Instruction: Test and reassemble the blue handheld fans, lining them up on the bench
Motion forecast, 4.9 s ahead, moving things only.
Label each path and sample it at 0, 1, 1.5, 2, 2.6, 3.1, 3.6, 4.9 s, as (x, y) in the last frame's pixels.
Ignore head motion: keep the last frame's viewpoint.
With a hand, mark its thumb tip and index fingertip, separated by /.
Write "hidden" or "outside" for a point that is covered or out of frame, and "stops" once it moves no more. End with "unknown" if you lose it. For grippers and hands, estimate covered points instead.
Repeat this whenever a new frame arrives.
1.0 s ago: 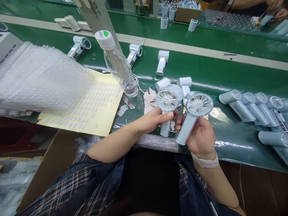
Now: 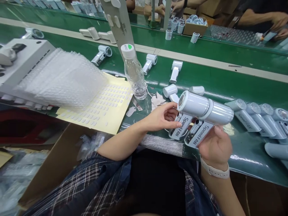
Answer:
blue handheld fan: (188, 112) (160, 103) (99, 82) (251, 125) (217, 105) (218, 112) stops
blue handheld fan: (209, 122) hidden hidden (262, 150) (262, 150) (262, 150) hidden (165, 133)
bubble wrap bag: hidden hidden hidden hidden hidden hidden (56, 88) (138, 113)

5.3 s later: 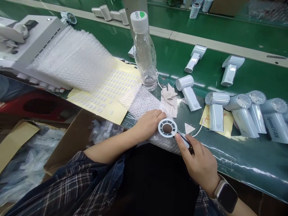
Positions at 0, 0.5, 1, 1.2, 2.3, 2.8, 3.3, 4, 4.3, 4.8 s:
blue handheld fan: (173, 132) (178, 126) (168, 125) (168, 126) (165, 122) hidden hidden hidden hidden hidden
blue handheld fan: (196, 58) (196, 58) (196, 58) (196, 58) (196, 58) (196, 58) (217, 64) (180, 92) (175, 91) (174, 96)
blue handheld fan: (231, 69) (231, 69) (231, 69) (231, 69) (231, 69) (235, 61) (238, 57) (207, 81) (204, 86) (197, 86)
bubble wrap bag: (143, 103) (142, 105) (137, 105) (137, 106) (153, 111) hidden hidden hidden hidden hidden
white charging cable: (198, 132) (198, 132) (198, 132) (198, 132) (198, 132) (198, 132) (198, 132) (198, 132) (174, 139) (170, 140)
left hand: (164, 121)/(163, 121) (165, 115)/(167, 111) (160, 112)/(169, 101) (161, 114)/(170, 103) (187, 158)/(210, 156) unknown
right hand: (187, 145)/(177, 133) (187, 139)/(187, 123) (175, 138)/(171, 126) (176, 138)/(168, 124) (179, 141)/(177, 134) (246, 85)/(232, 85) (211, 60)/(216, 62) (205, 119)/(205, 116) (183, 135)/(181, 135) (178, 131)/(179, 141)

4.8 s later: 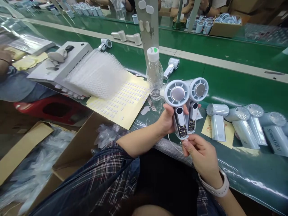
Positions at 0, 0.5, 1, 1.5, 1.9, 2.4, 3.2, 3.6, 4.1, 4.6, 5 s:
blue handheld fan: (178, 107) (170, 103) (173, 109) (202, 114) (197, 112) (201, 116) (200, 115) (201, 117) (197, 112) (203, 117) (207, 118)
blue handheld fan: (196, 102) (190, 101) (194, 103) (230, 122) (236, 128) (233, 125) (233, 136) (231, 136) (224, 122) (232, 127) (245, 132)
white charging cable: (174, 145) (174, 143) (176, 145) (200, 144) stops
left hand: (165, 103)/(184, 114) (155, 98)/(179, 113) (155, 105)/(182, 115) (198, 122)/(199, 120) (204, 136)/(200, 119) (206, 136)/(202, 121) (207, 132)/(200, 120) (206, 135)/(202, 120) (194, 110)/(192, 110) (216, 130)/(210, 118) (213, 124)/(211, 117)
right hand: (181, 137)/(182, 147) (187, 138)/(185, 143) (191, 136)/(188, 144) (208, 137)/(214, 124) (222, 141)/(220, 132) (220, 138)/(218, 129) (225, 144)/(219, 139) (226, 143)/(218, 137) (236, 123)/(213, 120) (241, 126)/(223, 123) (259, 133)/(238, 127)

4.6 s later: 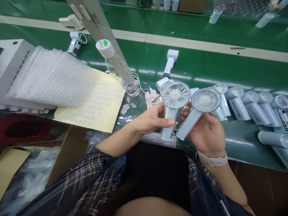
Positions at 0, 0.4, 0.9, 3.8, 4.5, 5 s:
blue handheld fan: (173, 107) (179, 107) (181, 109) hidden (219, 138) (250, 139)
blue handheld fan: (199, 110) (210, 113) (202, 113) hidden (246, 130) (275, 144)
blue handheld fan: (162, 85) (162, 85) (162, 85) (162, 85) (162, 85) (169, 81)
left hand: (178, 120)/(179, 107) (178, 114)/(180, 106) (179, 115)/(172, 106) (190, 110)/(205, 92) (201, 123)/(206, 119) (176, 85)/(161, 58)
right hand: (203, 108)/(190, 109) (215, 112)/(202, 110) (205, 108)/(200, 103) unknown

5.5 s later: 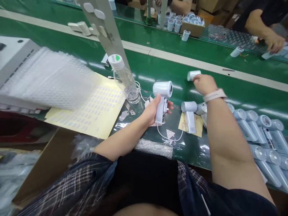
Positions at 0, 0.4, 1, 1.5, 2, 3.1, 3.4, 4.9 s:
blue handheld fan: (162, 100) (160, 95) (159, 97) (156, 103) (152, 101) (143, 96) (136, 113) (166, 133)
blue handheld fan: (194, 77) (171, 98) (172, 101) (167, 101) (163, 100) (152, 94) (154, 112) hidden
white charging cable: (169, 139) (169, 139) (161, 144) (157, 143) (156, 144) (161, 141) (169, 138) (169, 138)
left hand: (163, 89)/(170, 100) (150, 90)/(165, 98) (153, 87)/(168, 99) (143, 100)/(164, 111) (138, 92)/(161, 108) (120, 92)/(158, 100) (117, 105)/(146, 123) (156, 143)/(161, 122)
right hand: (192, 79)/(187, 85) (181, 122)/(182, 117) (169, 136)/(168, 135) (163, 130)/(161, 135) (164, 134)/(162, 138) (169, 129)/(169, 131) (161, 109)/(158, 111) unknown

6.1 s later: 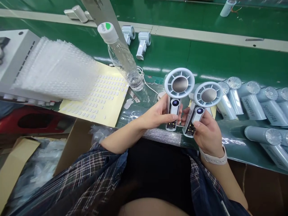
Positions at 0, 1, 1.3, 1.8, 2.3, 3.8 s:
blue handheld fan: (176, 96) (173, 96) (171, 96) (171, 97) (182, 104) (183, 108)
blue handheld fan: (202, 106) (197, 105) (198, 105) (198, 105) (204, 111) (210, 112)
left hand: (181, 118)/(178, 102) (177, 107)/(174, 103) (176, 106)/(175, 101) (173, 102)/(171, 97) (177, 110)/(173, 104) (179, 112)/(184, 106)
right hand: (192, 120)/(190, 110) (196, 111)/(189, 107) (196, 111)/(188, 109) (190, 116)/(189, 110) (212, 111)/(195, 106) (216, 111)/(214, 100)

